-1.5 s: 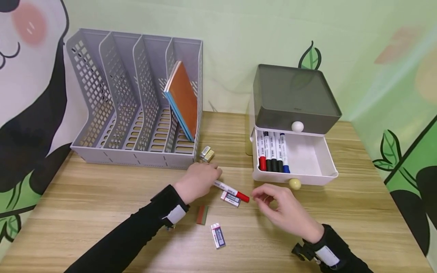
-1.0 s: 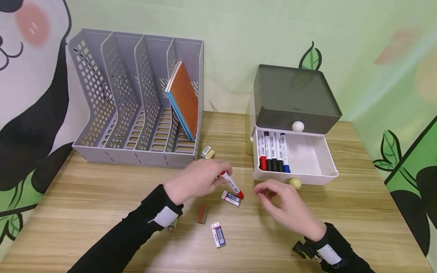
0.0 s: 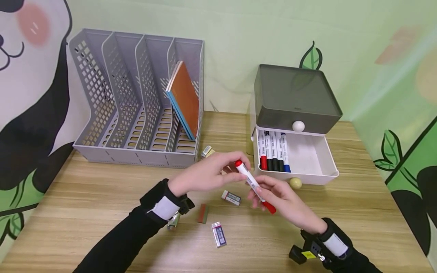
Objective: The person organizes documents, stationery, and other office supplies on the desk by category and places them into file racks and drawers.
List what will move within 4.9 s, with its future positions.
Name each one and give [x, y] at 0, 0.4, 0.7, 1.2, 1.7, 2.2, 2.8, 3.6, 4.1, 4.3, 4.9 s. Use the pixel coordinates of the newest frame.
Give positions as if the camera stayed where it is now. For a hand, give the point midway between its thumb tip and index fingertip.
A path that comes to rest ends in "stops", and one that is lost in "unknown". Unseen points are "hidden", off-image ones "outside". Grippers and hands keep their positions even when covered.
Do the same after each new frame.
red-capped whiteboard marker: [255, 187] [258, 185] [269, 177] [297, 160] [305, 156] [296, 154] [290, 154] [290, 148] stops
left hand: [243, 172] [246, 168] [252, 156] [264, 164] [263, 170] [262, 170] [262, 170] [261, 169] [260, 180] [259, 181] [261, 174]
right hand: [247, 184] [250, 182] [262, 173] [288, 155] [297, 152] [293, 146] [282, 152] [292, 175] [290, 181] [288, 182] [285, 175]

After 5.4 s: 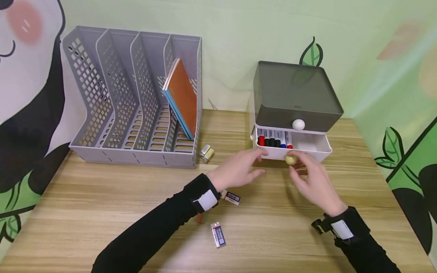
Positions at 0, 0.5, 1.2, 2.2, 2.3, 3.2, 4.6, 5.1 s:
white drawer with yellow knob: [292, 146] [290, 139] stops
yellow drawer with dark knob: [249, 143] [249, 143] [249, 143] [249, 143] [249, 143] [279, 149] [283, 158] [283, 161]
left hand: [260, 161] [259, 150] [258, 145] [223, 160] [219, 158] [239, 148] [247, 163] [248, 169]
right hand: [281, 159] [280, 148] [279, 144] [261, 162] [259, 163] [267, 157] [275, 164] [272, 172]

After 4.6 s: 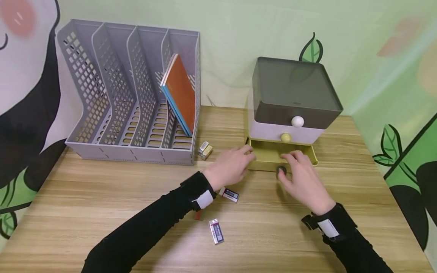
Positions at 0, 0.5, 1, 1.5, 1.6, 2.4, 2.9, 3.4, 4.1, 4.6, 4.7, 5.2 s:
yellow eraser with orange picture: [207, 152] [207, 152] [207, 152] hidden hidden hidden [219, 153] [245, 157] [254, 160] [265, 156] [265, 156] [255, 163]
left hand: [246, 161] [247, 167] [246, 178] [220, 146] [214, 146] [213, 149] [215, 149] [242, 157] [251, 161] [244, 155] [242, 155] [234, 155]
right hand: [274, 162] [271, 170] [271, 181] [263, 166] [260, 165] [257, 169] [261, 167] [257, 159] [250, 153] [258, 151] [259, 152] [255, 153]

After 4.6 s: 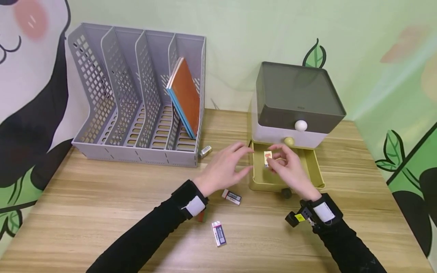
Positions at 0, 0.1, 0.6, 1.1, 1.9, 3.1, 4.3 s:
yellow eraser with orange picture: [268, 159] [268, 159] [258, 166] stops
small eraser with blue cartoon sleeve: [205, 151] [205, 151] [205, 151] [205, 151] hidden hidden [225, 153]
left hand: [248, 158] [246, 157] [238, 157] [235, 158] [222, 152] [206, 150] [223, 150]
right hand: [261, 154] [262, 155] [258, 156] [255, 157] [251, 153] [243, 160] [251, 156]

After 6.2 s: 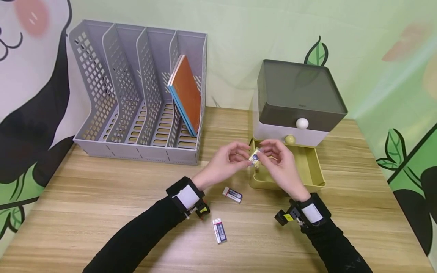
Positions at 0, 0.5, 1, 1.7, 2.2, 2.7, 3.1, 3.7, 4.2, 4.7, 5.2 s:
small eraser with blue cartoon sleeve: [255, 157] [260, 156] [266, 163] [262, 163] stops
white eraser in navy sleeve: [232, 194] [232, 194] [232, 194] [232, 194] [232, 194] [233, 195] [233, 196] [234, 193] [238, 170] [249, 152] [256, 155]
left hand: [246, 155] [245, 155] [249, 170] [249, 171] [237, 182] [223, 190] [224, 190] [224, 189] [230, 169] [242, 158] [250, 160]
right hand: [254, 149] [255, 149] [259, 155] [260, 154] [258, 161] [245, 177] [245, 178] [248, 173] [258, 157] [255, 152] [252, 151]

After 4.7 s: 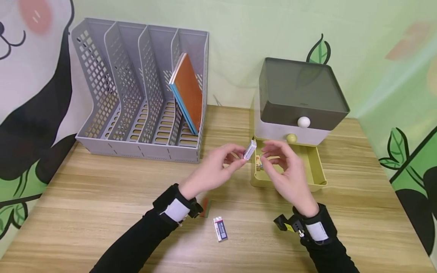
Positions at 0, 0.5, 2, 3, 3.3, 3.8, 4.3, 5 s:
white eraser in navy sleeve: [250, 150] [257, 153] [273, 156] [269, 160] stops
left hand: [243, 156] [251, 159] [253, 171] [253, 171] [247, 169] [223, 171] [197, 191] [178, 208]
right hand: [257, 150] [253, 150] [266, 152] [265, 155] [262, 154] [241, 165] [221, 176] [214, 183]

